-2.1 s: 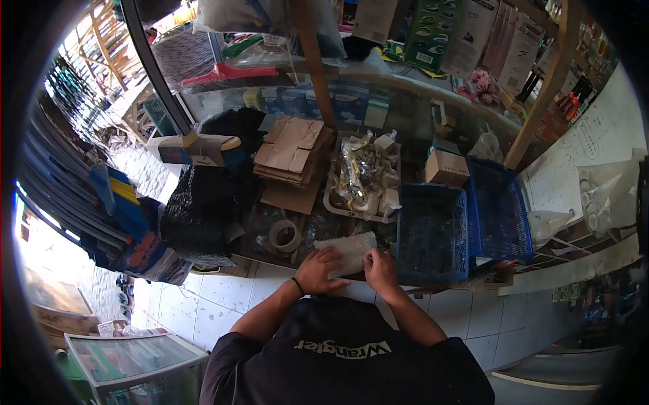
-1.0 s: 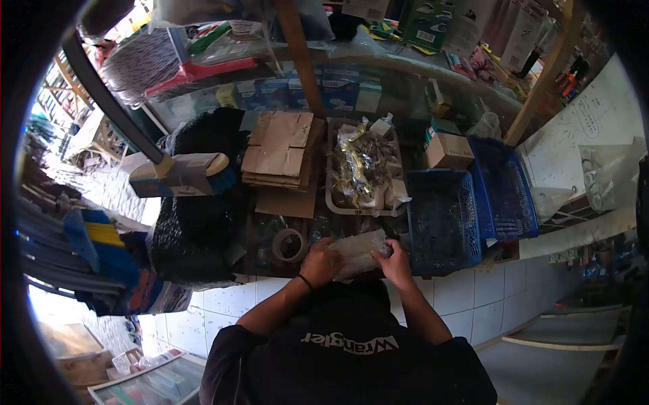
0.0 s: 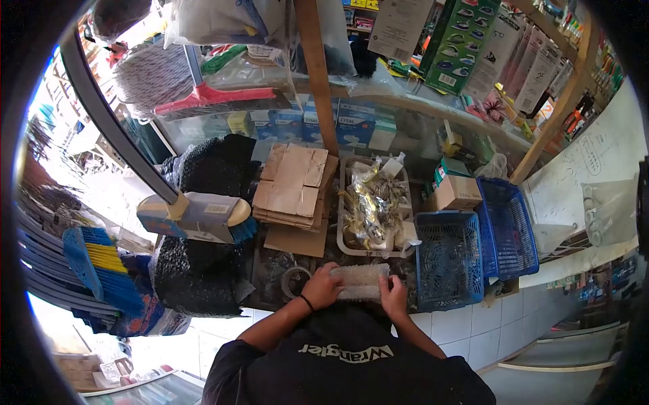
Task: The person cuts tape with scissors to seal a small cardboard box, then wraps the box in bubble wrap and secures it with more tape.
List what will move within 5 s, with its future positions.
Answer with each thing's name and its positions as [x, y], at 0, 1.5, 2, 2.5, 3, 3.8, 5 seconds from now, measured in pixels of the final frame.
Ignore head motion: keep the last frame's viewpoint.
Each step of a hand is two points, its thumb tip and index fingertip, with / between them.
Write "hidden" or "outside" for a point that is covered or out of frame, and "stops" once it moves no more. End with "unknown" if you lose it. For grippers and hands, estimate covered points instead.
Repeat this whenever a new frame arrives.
small cardboard box in clear bubble wrap: [360, 280] [356, 284] [358, 288] [359, 286] [372, 288] [371, 284] [366, 292]
left hand: [341, 289]/[341, 282] [354, 297]/[360, 261] [354, 305]/[357, 265] stops
right hand: [381, 277]/[386, 283] [363, 299]/[363, 269] [363, 300]/[362, 268] [363, 296]/[363, 269] [374, 299]/[365, 269] [374, 296]/[364, 268] [381, 195]/[380, 182]

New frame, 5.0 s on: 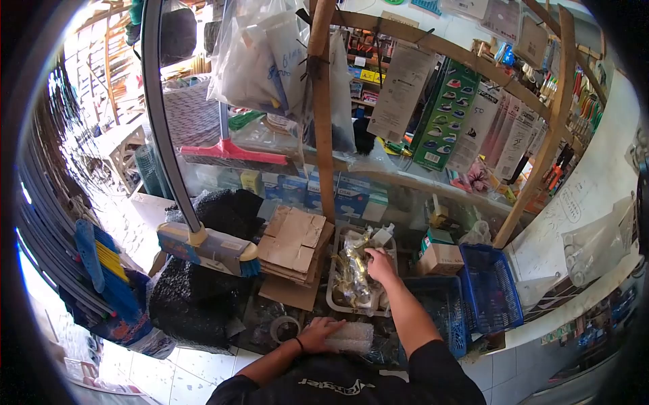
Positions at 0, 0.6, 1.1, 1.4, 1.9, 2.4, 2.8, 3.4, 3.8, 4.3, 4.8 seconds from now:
small cardboard box in clear bubble wrap: [349, 336] [350, 330] [347, 327] [323, 319] stops
roll of clear packing tape: [285, 330] [285, 330] [285, 330] [285, 330] [286, 329] [287, 316] [289, 328] [295, 335] [302, 337] [303, 344] [310, 343]
left hand: [336, 352]/[345, 320] [335, 352]/[344, 321] [331, 345]/[336, 315] [303, 328]/[299, 312] [279, 333]/[272, 344] [280, 326]/[273, 334] [276, 324]/[266, 314] [280, 324]/[282, 325] [289, 325]/[291, 328] [293, 331]/[291, 330] [300, 329]/[298, 327]
right hand: [370, 259]/[369, 248] [376, 262]/[377, 253] [378, 267]/[383, 255] [345, 291]/[345, 284] [316, 329]/[315, 323] [291, 343]/[291, 334] [295, 347]/[297, 342] [304, 352]/[307, 345] [309, 353]/[309, 345] [298, 354]/[302, 352] [305, 355]/[308, 353]

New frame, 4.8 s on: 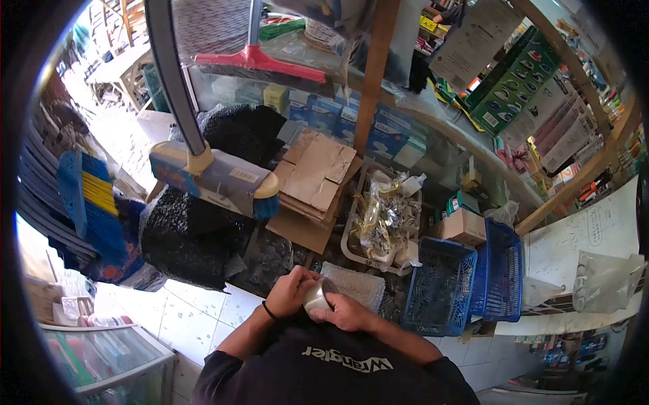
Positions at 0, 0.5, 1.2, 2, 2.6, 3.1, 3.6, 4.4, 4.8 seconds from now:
roll of clear packing tape: [319, 300] [315, 304] [327, 308] [334, 314] [331, 318] [325, 312] [313, 310] [308, 316] [310, 332]
left hand: [310, 281]/[309, 278] [301, 270]/[300, 271] [323, 279]/[321, 275] [332, 289]/[333, 282] [331, 294]/[325, 285] [321, 286]/[321, 283] [292, 281]/[293, 281] [297, 290]/[297, 288] [306, 304]/[307, 301]
right hand: [312, 314]/[314, 310] [311, 326]/[307, 315] [342, 318]/[345, 302] [337, 291]/[339, 288] [336, 293]/[340, 287] [354, 278]/[353, 272] [343, 309]/[352, 289] [344, 294]/[348, 290] [343, 292]/[347, 289]

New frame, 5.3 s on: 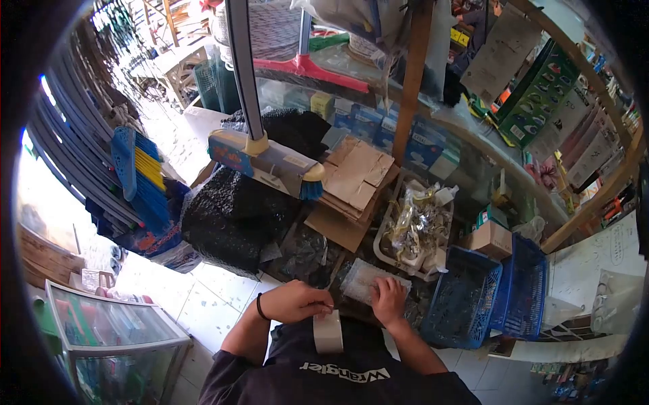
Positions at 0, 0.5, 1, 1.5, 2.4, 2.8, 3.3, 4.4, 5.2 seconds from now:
roll of clear packing tape: [328, 333] [335, 351] [368, 372] [373, 396] [279, 321] [273, 310] [286, 309] [378, 329] [367, 331]
black-handled scissors: [323, 262] [323, 262] [323, 262] [323, 262] [323, 262] [324, 264] [331, 276] [395, 339] [393, 292]
left hand: [326, 310]/[331, 309] [336, 339]/[337, 336] [373, 361]/[372, 358] [375, 385]/[371, 382] [279, 306]/[279, 303] [274, 293]/[275, 291] [285, 285]/[289, 285] [378, 306]/[381, 305] [373, 310]/[377, 309]
right hand: [371, 290]/[376, 281] [372, 292]/[378, 282] [383, 349]/[371, 342] [382, 387]/[376, 377] [305, 274]/[314, 260] [307, 286]/[315, 271] [313, 299]/[315, 292] [404, 356]/[400, 345] [387, 296]/[387, 286]

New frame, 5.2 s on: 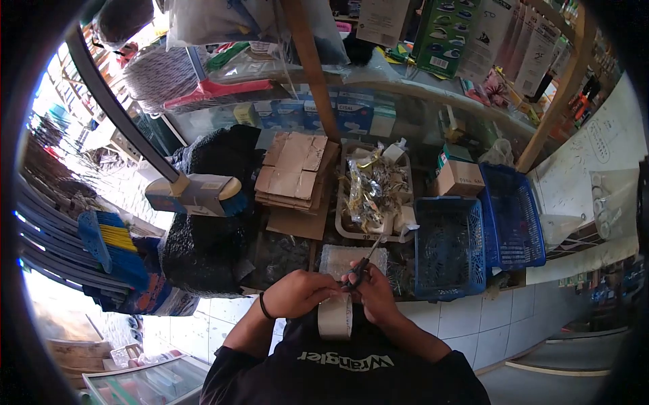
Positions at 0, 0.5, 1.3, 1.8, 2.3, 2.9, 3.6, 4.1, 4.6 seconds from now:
roll of clear packing tape: [335, 317] [342, 311] [344, 304] [351, 310] [351, 305] [345, 308] [355, 295] [357, 295] [363, 296]
black-handled scissors: [361, 267] [355, 258] [366, 256] [382, 261] [393, 265] [389, 267] [412, 283] [404, 284] [403, 288]
left hand: [333, 294]/[338, 292] [336, 296]/[339, 290] [344, 280]/[345, 277] [355, 282]/[357, 281] [352, 279]/[356, 276] [345, 284]/[346, 282] [365, 269]/[363, 270] [369, 269]/[365, 269] [374, 273]/[370, 273]
right hand: [351, 275]/[351, 264] [344, 271]/[346, 258] [353, 271]/[358, 253] [361, 276]/[373, 257] [362, 272]/[383, 254] [365, 280]/[374, 260] [430, 300]/[415, 274] [424, 294]/[406, 274] [426, 299]/[408, 279]

